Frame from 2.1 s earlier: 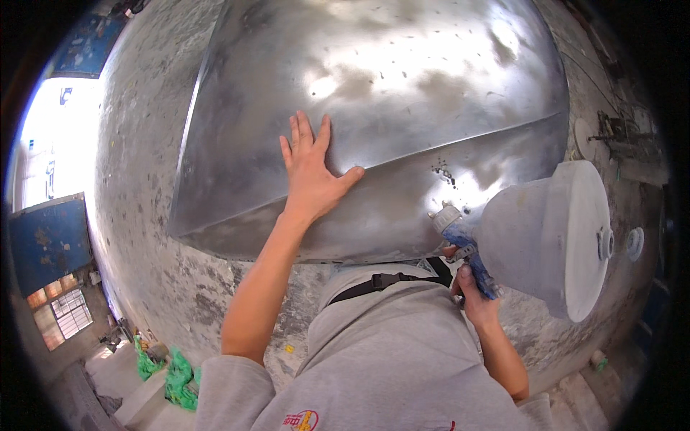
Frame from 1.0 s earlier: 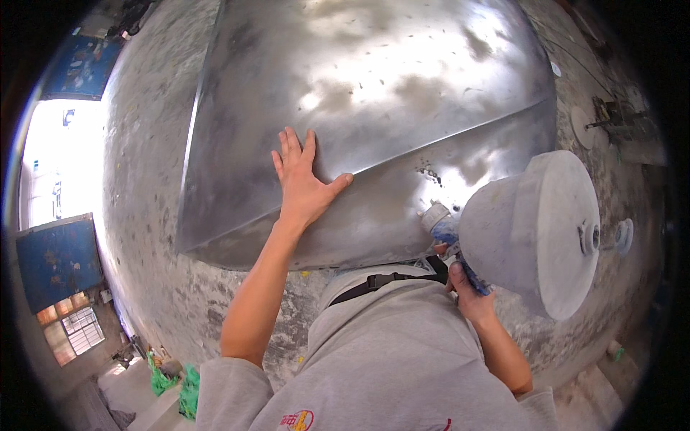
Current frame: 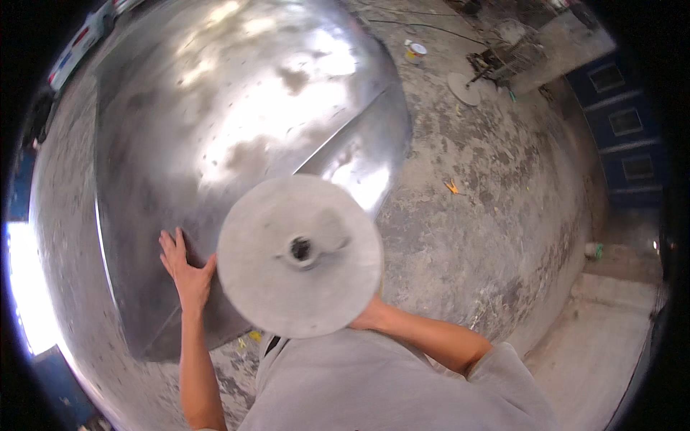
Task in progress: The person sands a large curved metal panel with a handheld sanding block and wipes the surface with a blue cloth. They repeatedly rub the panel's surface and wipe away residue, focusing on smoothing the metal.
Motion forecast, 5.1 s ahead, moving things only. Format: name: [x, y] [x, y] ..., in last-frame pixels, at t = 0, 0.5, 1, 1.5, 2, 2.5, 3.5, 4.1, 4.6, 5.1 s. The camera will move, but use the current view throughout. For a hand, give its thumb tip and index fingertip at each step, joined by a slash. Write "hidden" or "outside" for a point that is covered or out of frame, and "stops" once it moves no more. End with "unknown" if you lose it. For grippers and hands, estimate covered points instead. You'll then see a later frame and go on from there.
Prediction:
blue spray gun with large grey cup: [301, 259] [292, 257] [367, 209] [473, 178] [515, 102] [469, 44] outside outside outside outside
left hand: [211, 254]/[174, 227] [208, 249]/[174, 232] [262, 237]/[225, 230] [347, 150]/[316, 122] [395, 130]/[375, 102] [390, 94]/[364, 81] [246, 28]/[208, 41] [258, 23]/[228, 32] [145, 172]/[138, 217] [206, 80]/[171, 112]
right hand: [318, 304]/[311, 282] [324, 297]/[320, 273] [383, 257]/[378, 237] [450, 205]/[448, 196] [503, 120]/[497, 121] [479, 71]/[474, 72] outside/[394, 6] outside outside/[364, 4] outside/[363, 6]

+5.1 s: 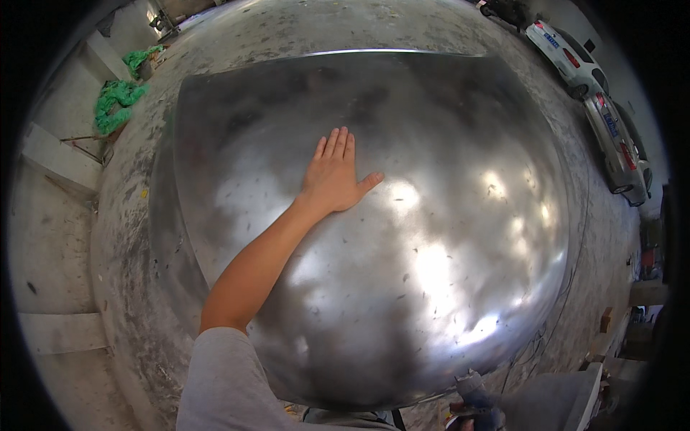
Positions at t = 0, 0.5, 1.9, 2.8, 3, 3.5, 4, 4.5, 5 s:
blue spray gun with large grey cup: [530, 403] [524, 402] [536, 376] [525, 388] [526, 385] [518, 391] [502, 399] [515, 404] outside
left hand: [382, 187]/[351, 142] [371, 197]/[341, 149] [439, 136]/[417, 97] [427, 113]/[402, 85] [426, 104]/[397, 79] [426, 109]/[398, 81] [439, 158]/[415, 115] [418, 394]/[448, 369] [350, 281]/[330, 245]
right hand: [464, 404]/[461, 398] [464, 403]/[460, 397] [458, 381]/[453, 382] [453, 387]/[446, 389] [452, 388]/[445, 390] [450, 399]/[441, 401] [442, 411]/[432, 415] [453, 417]/[447, 413] outside

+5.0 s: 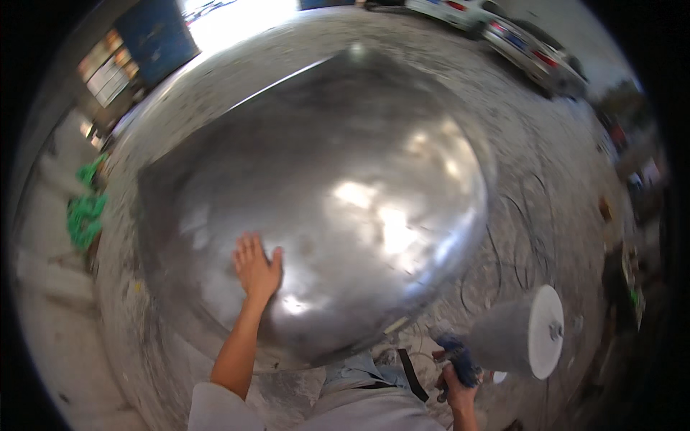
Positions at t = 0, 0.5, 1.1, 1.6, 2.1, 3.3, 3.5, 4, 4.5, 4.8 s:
blue spray gun with large grey cup: [498, 339] [517, 418] outside outside [503, 398] [479, 379] stops
left hand: [286, 255]/[260, 235] [536, 417]/[552, 382] outside [558, 414]/[555, 395] [322, 378]/[310, 374] [284, 406]/[273, 403] [287, 410]/[279, 406] [326, 416]/[305, 423] [374, 392]/[361, 392] [448, 340]/[441, 338]
right hand: [445, 366]/[443, 358] [472, 414]/[477, 409] outside/[469, 430] [482, 427]/[483, 426] [461, 405]/[463, 406] [444, 388]/[445, 388] [446, 385]/[446, 387] [427, 403]/[430, 409] [462, 394]/[459, 399] [499, 399]/[495, 403]

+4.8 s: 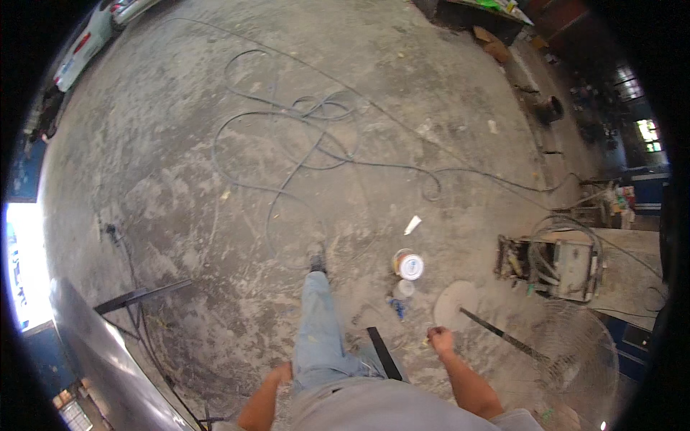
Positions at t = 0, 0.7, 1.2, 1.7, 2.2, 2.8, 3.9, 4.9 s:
flat yellow and reddish sanding block: hidden outside outside outside outside outside [443, 2] outside
left hand: [300, 369]/[299, 363] [309, 184]/[300, 185] [364, 113]/[354, 117] [466, 55]/[459, 58] [466, 43]/[453, 45] [443, 11]/[437, 11] outside [404, 17]/[408, 22]
right hand: [426, 332]/[426, 336] [407, 253]/[405, 265] [483, 110]/[480, 113] [494, 152]/[494, 156] [504, 99]/[503, 103] [519, 65]/[518, 69] outside outside

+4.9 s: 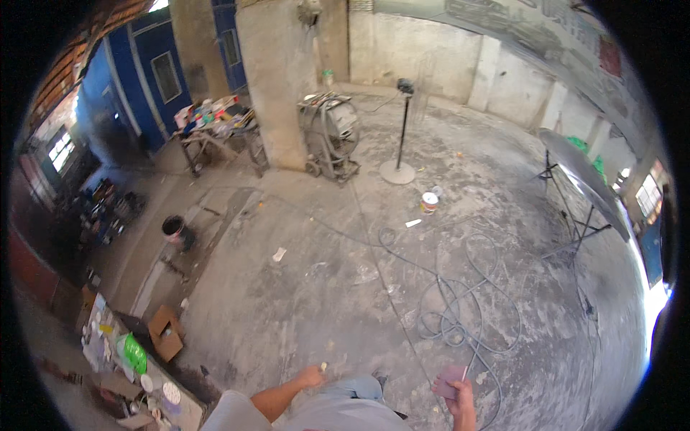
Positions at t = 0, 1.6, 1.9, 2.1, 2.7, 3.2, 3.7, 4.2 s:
flat yellow and reddish sanding block: [451, 380] [264, 214] [240, 190] [243, 201] [230, 171] [219, 186] [207, 201] [216, 171]
blue cloth: hidden [190, 128] [190, 128] [190, 128] [190, 128] [190, 128] [182, 116] [202, 137]
left hand: [329, 378]/[320, 375] [205, 284]/[210, 295] [187, 247]/[190, 253] [171, 207]/[172, 211] [185, 158]/[185, 162] [195, 135]/[192, 133] [178, 118]/[179, 116] [205, 124]/[206, 127]
right hand: [445, 383]/[444, 369] [257, 215]/[266, 215] [233, 192]/[241, 192] [234, 199]/[244, 201] [221, 167]/[223, 169] [193, 179]/[191, 181] [197, 173]/[197, 178] [204, 141]/[208, 141]

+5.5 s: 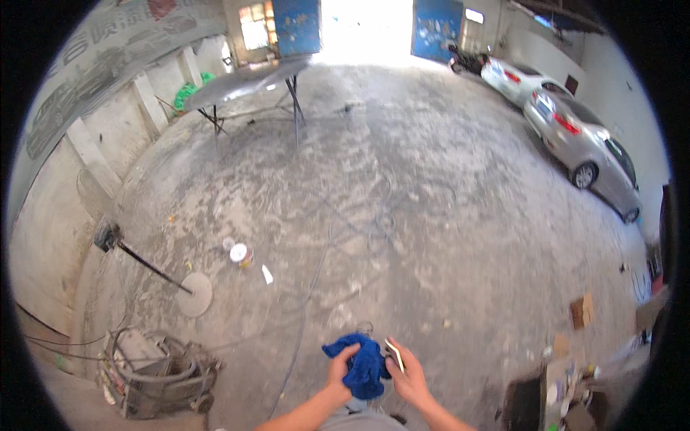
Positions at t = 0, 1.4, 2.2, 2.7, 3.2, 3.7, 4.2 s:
flat yellow and reddish sanding block: [395, 354] [425, 111] [377, 80] [339, 73] [325, 62] [313, 58] [306, 61]
blue cloth: [361, 364] [380, 188] [355, 100] [337, 94] [316, 67] [312, 69] [299, 75]
left hand: [358, 346]/[364, 345] [381, 181]/[370, 189] [359, 97]/[348, 98] [336, 90]/[327, 96] [321, 64]/[309, 64] [316, 68]/[302, 69] [299, 73]/[287, 77]
right hand: [386, 364]/[388, 340] [423, 112]/[420, 113] [375, 79]/[373, 83] [337, 72]/[336, 75] [324, 63]/[322, 63] [314, 59]/[310, 59] [308, 62]/[302, 61]

